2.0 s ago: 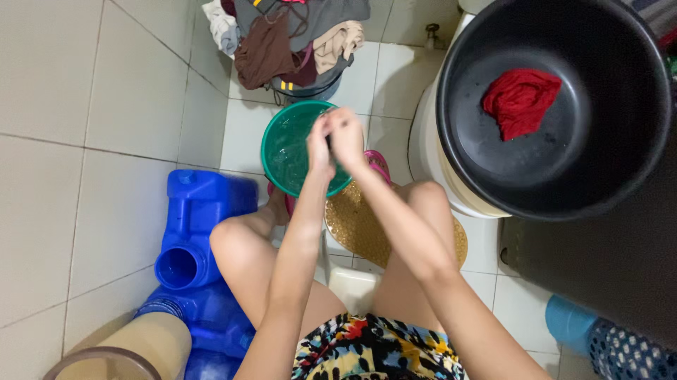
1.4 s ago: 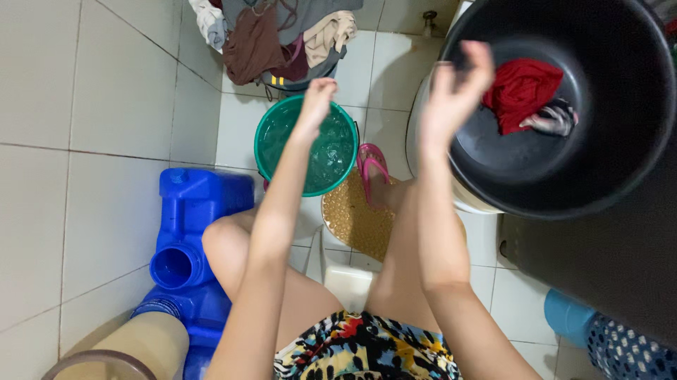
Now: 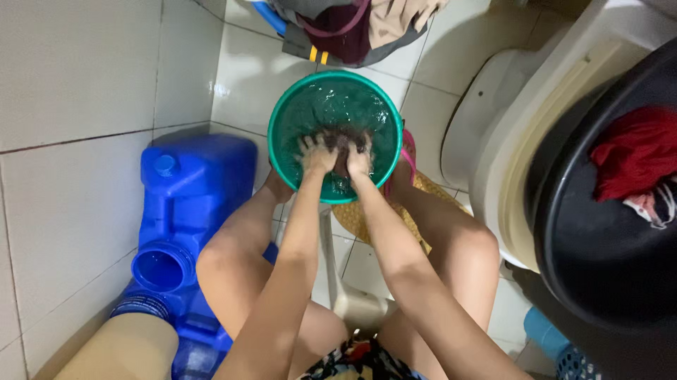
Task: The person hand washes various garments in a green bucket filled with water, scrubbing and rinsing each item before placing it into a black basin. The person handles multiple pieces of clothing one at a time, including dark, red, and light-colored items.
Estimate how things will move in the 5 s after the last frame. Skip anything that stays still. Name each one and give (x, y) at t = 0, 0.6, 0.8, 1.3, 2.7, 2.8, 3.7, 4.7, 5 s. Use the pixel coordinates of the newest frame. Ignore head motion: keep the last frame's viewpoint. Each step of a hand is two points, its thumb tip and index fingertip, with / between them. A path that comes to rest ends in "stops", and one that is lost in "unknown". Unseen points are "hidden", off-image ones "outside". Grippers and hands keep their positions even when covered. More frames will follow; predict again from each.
dark brown garment: (340, 150) (351, 153) (349, 150) (352, 152) (363, 161) (360, 160) (354, 161) (364, 163) (353, 141)
left hand: (338, 146)/(319, 131) (336, 123)/(335, 127) (333, 133)/(318, 119) (370, 159)/(359, 157) (355, 151)/(352, 152) (339, 139)/(333, 138) (390, 188)/(379, 188) (382, 173)/(378, 169) (380, 163)/(373, 173)
right hand: (350, 141)/(369, 131) (358, 131)/(346, 134) (365, 136)/(361, 132) (354, 125)/(342, 137) (356, 132)/(353, 143) (360, 133)/(353, 142) (368, 134)/(358, 134) (373, 130)/(357, 136) (361, 117)/(350, 124)

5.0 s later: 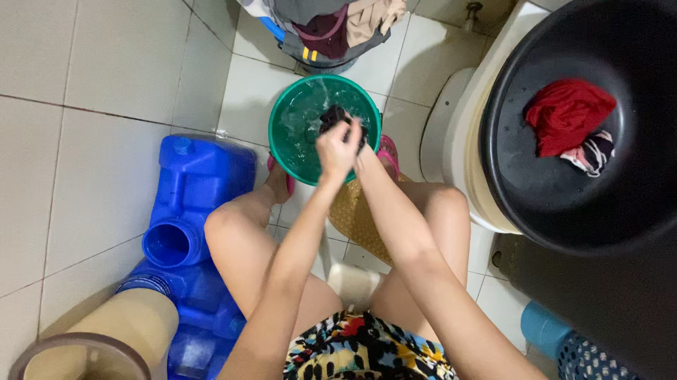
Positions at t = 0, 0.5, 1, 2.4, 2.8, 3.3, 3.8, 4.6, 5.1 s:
dark brown garment: (338, 121) (329, 140) (352, 137) (332, 127) (338, 117) (334, 106) (433, 96) (587, 134) (587, 134)
left hand: (358, 119)/(353, 131) (316, 141)/(307, 129) (365, 139)/(356, 131) (305, 126)/(308, 121) (320, 102)/(327, 111) (347, 110)/(341, 112) (460, 101)/(457, 72) (375, 47)/(373, 28) outside
right hand: (345, 107)/(336, 112) (345, 128)/(346, 122) (357, 114)/(344, 126) (341, 137)/(342, 117) (331, 123)/(347, 111) (342, 92)/(335, 97) (486, 87)/(470, 84) (425, 80)/(437, 59) (388, 69)/(392, 53)

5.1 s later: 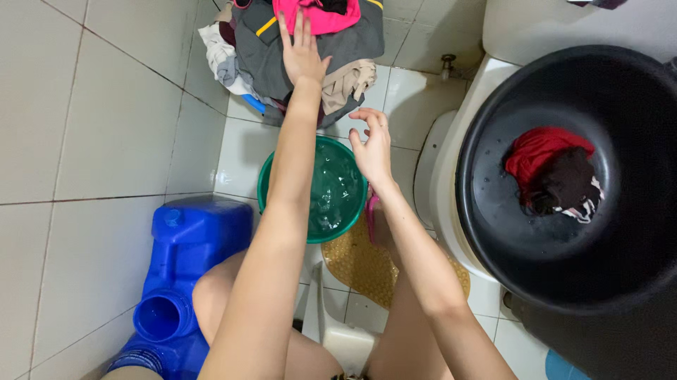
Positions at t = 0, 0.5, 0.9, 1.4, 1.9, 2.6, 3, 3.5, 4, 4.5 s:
hot pink and black garment: (316, 14) (317, 131) (315, 208) (318, 206) (304, 190) (319, 192) (329, 187) (312, 194) (317, 203) (316, 186)
left hand: (329, 58)/(312, 26) (345, 204)/(326, 213) (310, 212)/(286, 192) (283, 184)/(278, 178) (251, 193)/(244, 177) (313, 197)/(293, 177) (340, 199)/(332, 187) (279, 186)/(272, 174) (316, 197)/(284, 180) (296, 182)/(295, 171)
right hand: (354, 131)/(355, 117) (339, 138)/(346, 126) (332, 198)/(334, 188) (339, 194)/(336, 175) (337, 182)/(324, 168) (321, 195)/(330, 184) (336, 182)/(324, 178) (337, 192)/(335, 188) (325, 204)/(323, 191) (323, 177)/(324, 164)

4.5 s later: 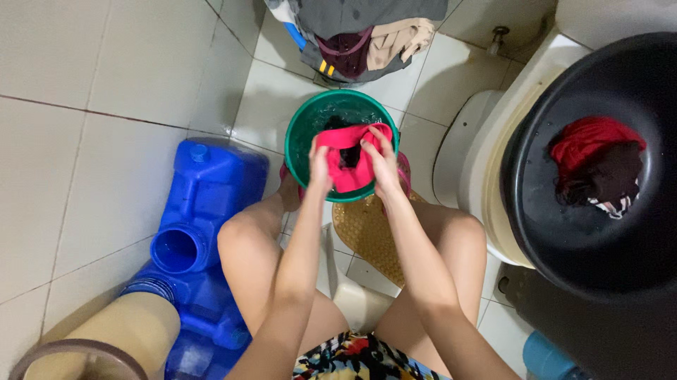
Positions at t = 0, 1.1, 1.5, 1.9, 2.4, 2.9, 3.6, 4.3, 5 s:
hot pink and black garment: (350, 151) (348, 159) (370, 160) (346, 153) (339, 150) (363, 151) (341, 153) (341, 156) (352, 158)
left hand: (329, 143)/(329, 131) (350, 161)/(336, 147) (387, 173)/(381, 165) (322, 141)/(315, 129) (340, 169)/(334, 159) (384, 168)/(377, 155) (321, 177)/(327, 155) (322, 175)/(291, 157) (350, 139)/(352, 142)
right hand: (366, 142)/(368, 128) (356, 160)/(359, 159) (367, 141)/(358, 139) (364, 143)/(357, 138) (362, 160)/(362, 155) (369, 134)/(355, 136) (354, 178)/(360, 154) (354, 160)/(368, 145) (380, 154)/(372, 159)

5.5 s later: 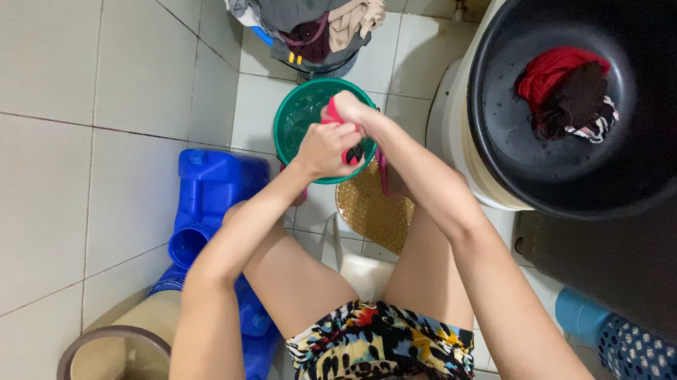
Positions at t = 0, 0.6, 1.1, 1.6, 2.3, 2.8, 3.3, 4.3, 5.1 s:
hot pink and black garment: (343, 132) (502, 38) (537, 41) stops
gray garment with yellow stripes: (301, 11) (301, 11) (301, 11) outside (332, 108) (333, 132) (336, 147) (327, 128) (330, 125)
left hand: (358, 156)/(352, 142) (461, 0)/outside (346, 32)/(334, 9) outside (316, 127)/(310, 131) (311, 141)/(298, 135) (322, 137)/(307, 140) (302, 135)/(298, 115) (320, 132)/(311, 122)
right hand: (329, 111)/(331, 114) (437, 96)/(418, 81) (399, 73)/(386, 63) (377, 62)/(369, 56) (348, 124)/(336, 131) (330, 148)/(338, 128) (345, 137)/(340, 123) (344, 120)/(345, 107) (334, 119)/(338, 115)

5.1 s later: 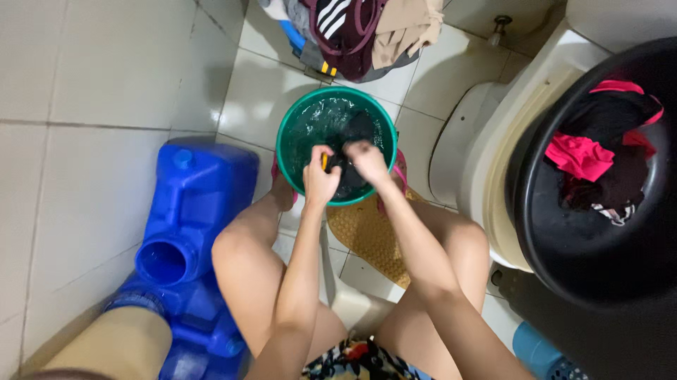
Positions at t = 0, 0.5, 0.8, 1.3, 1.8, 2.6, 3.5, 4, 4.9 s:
gray garment with yellow stripes: (345, 151) (353, 157) (340, 156) (335, 156) (351, 189) (353, 157) (350, 171) (365, 179) (386, 205)
left hand: (336, 163)/(328, 150) (383, 166)/(376, 173) (323, 137)/(315, 138) (331, 174)/(319, 158) (313, 138)/(336, 145) (338, 133)/(325, 138) (365, 180)/(350, 175) (317, 167)/(331, 154) (391, 215)/(392, 197)
right hand: (352, 147)/(356, 141) (371, 153)/(356, 142) (362, 153)/(360, 150) (339, 172)/(348, 170) (362, 205)/(362, 193) (371, 157)/(364, 154) (335, 191)/(367, 149) (407, 161)/(391, 146) (371, 165)/(363, 164)

